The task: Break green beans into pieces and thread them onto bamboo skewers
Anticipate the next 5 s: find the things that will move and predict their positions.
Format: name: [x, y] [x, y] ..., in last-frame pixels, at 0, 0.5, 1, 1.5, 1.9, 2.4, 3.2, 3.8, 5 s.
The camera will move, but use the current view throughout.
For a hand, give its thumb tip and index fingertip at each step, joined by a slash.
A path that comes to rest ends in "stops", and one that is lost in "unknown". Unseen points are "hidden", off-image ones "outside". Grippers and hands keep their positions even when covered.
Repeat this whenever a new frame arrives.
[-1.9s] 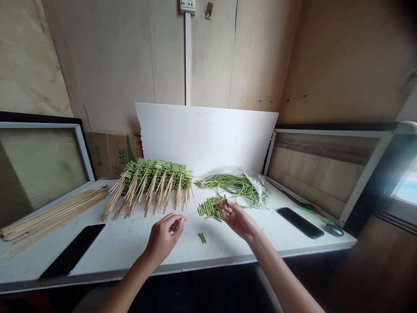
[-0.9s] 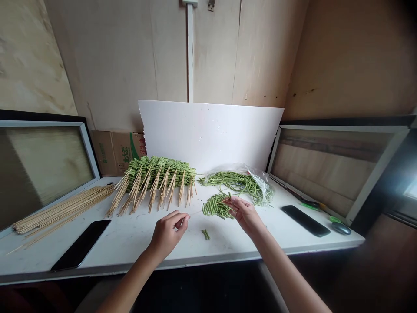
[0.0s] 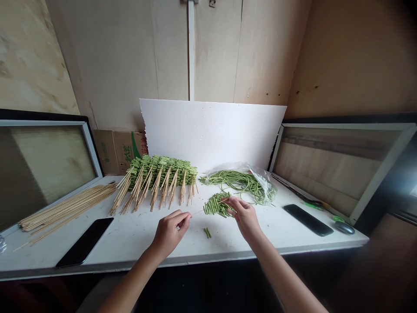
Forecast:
bamboo skewer with bean pieces: [208, 208] [206, 202] [204, 200] [203, 201] [207, 204] [207, 206] [207, 208] [207, 208] [203, 200]
short green bean piece: [229, 198] [216, 199] hidden hidden hidden hidden hidden hidden hidden
short green bean piece: [208, 232] [208, 232] [209, 229] [213, 214] [232, 197] [230, 198] [228, 201] [224, 202] hidden
right hand: [231, 197]/[228, 199] [221, 202]/[216, 203] [211, 233]/[206, 229] [213, 217]/[212, 217] [235, 196]/[231, 195] [233, 196]/[228, 196] [232, 197]/[228, 199] [229, 198]/[225, 200] [208, 229]/[205, 232]

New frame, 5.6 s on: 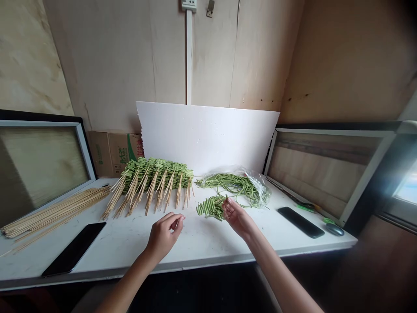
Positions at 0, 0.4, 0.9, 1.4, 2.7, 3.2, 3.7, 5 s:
bamboo skewer with bean pieces: [202, 208] [203, 210] [203, 210] [203, 211] [161, 223] stops
short green bean piece: [227, 200] [226, 202] [223, 202] [217, 207] hidden hidden hidden hidden
long green bean: hidden hidden hidden hidden hidden [241, 181] [233, 168] [183, 206]
right hand: [228, 199]/[226, 201] [227, 200]/[225, 200] [226, 201]/[224, 201] [222, 204]/[220, 204] unknown

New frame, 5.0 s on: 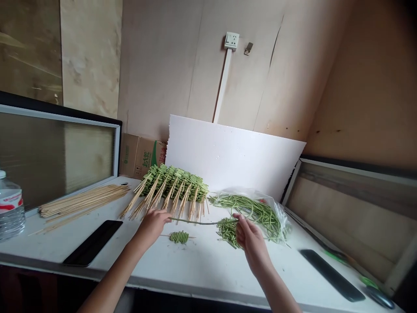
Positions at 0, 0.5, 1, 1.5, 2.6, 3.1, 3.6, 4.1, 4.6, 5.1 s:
long green bean: [202, 223] [177, 233] [181, 232] [181, 238] [180, 237] [177, 232] [178, 235] [180, 236] [180, 237] [177, 234]
short green bean piece: hidden hidden hidden hidden hidden [227, 240] [225, 250] [223, 259] stops
left hand: [166, 219]/[173, 222] [222, 251]/[224, 243] [215, 244]/[216, 247] [215, 255]/[218, 267] [212, 254]/[220, 267] [206, 234]/[207, 246] [212, 239]/[215, 229] [217, 247]/[217, 247] [215, 255]/[219, 265] [210, 239]/[211, 245]
right hand: [241, 214]/[233, 216] [222, 246]/[220, 257] [227, 248]/[226, 249] [219, 253]/[218, 257] [219, 253]/[220, 262] [226, 240]/[227, 242] [215, 253]/[217, 233] [224, 245]/[223, 243] [221, 252]/[221, 259] [219, 245]/[220, 250]

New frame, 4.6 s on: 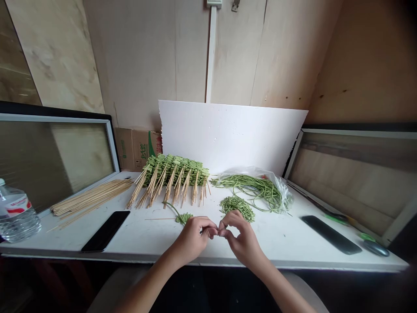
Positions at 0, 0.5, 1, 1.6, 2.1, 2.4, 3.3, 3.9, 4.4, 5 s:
left hand: [216, 230]/[220, 238] [209, 216]/[212, 222] [210, 222]/[216, 214] [218, 231]/[220, 237] [207, 225]/[211, 234] [209, 217]/[215, 220] [215, 226]/[217, 231] [212, 230]/[216, 238] [214, 229]/[219, 237] [215, 228]/[218, 232]
right hand: [221, 227]/[221, 233] [221, 222]/[222, 226] [228, 215]/[222, 223] [219, 229]/[220, 231] [218, 237]/[220, 242] [224, 220]/[227, 225] [222, 224]/[220, 222] [219, 232]/[217, 235] [219, 237]/[224, 239] [217, 226]/[217, 229]

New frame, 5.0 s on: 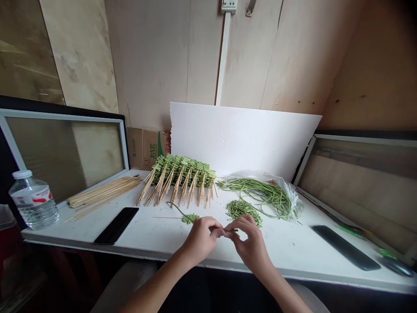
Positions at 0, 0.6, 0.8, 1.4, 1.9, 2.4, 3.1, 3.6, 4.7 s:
long green bean: [185, 217] [185, 215] [185, 215] [184, 218] [180, 234] [179, 233] [182, 230] [184, 232] [185, 226]
left hand: [223, 230]/[226, 235] [216, 217]/[217, 227] [215, 217]/[220, 220] [225, 228]/[226, 223] [221, 230]/[225, 231] [215, 229]/[221, 236] [219, 226]/[221, 219] [220, 227]/[223, 227] [222, 228]/[227, 233]
right hand: [225, 229]/[225, 232] [232, 222]/[233, 223] [234, 224]/[236, 231] [228, 226]/[227, 228] [225, 230]/[225, 232] [223, 232]/[224, 237] [233, 222]/[232, 226] [229, 226]/[228, 227] [228, 229]/[227, 232]

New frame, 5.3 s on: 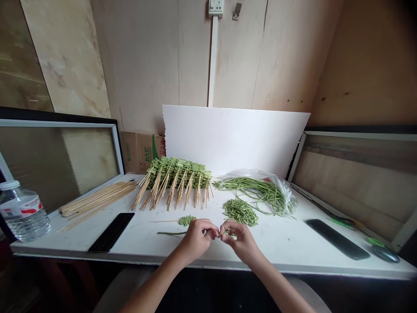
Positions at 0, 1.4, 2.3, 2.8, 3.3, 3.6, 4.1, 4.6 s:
long green bean: [181, 233] [180, 228] [186, 231] [183, 234] [184, 236] [174, 234] [181, 231] [214, 227]
left hand: [212, 232]/[221, 238] [214, 226]/[216, 225] [211, 233]/[221, 243] [218, 226]/[219, 237] [214, 232]/[218, 244] [207, 217]/[210, 227] [212, 224]/[221, 219] [214, 227]/[219, 228]
right hand: [218, 234]/[220, 236] [225, 224]/[224, 224] [221, 232]/[224, 239] [222, 231]/[222, 230] [224, 232]/[224, 237] [229, 219]/[231, 222] [228, 220]/[226, 223] [221, 230]/[221, 228]

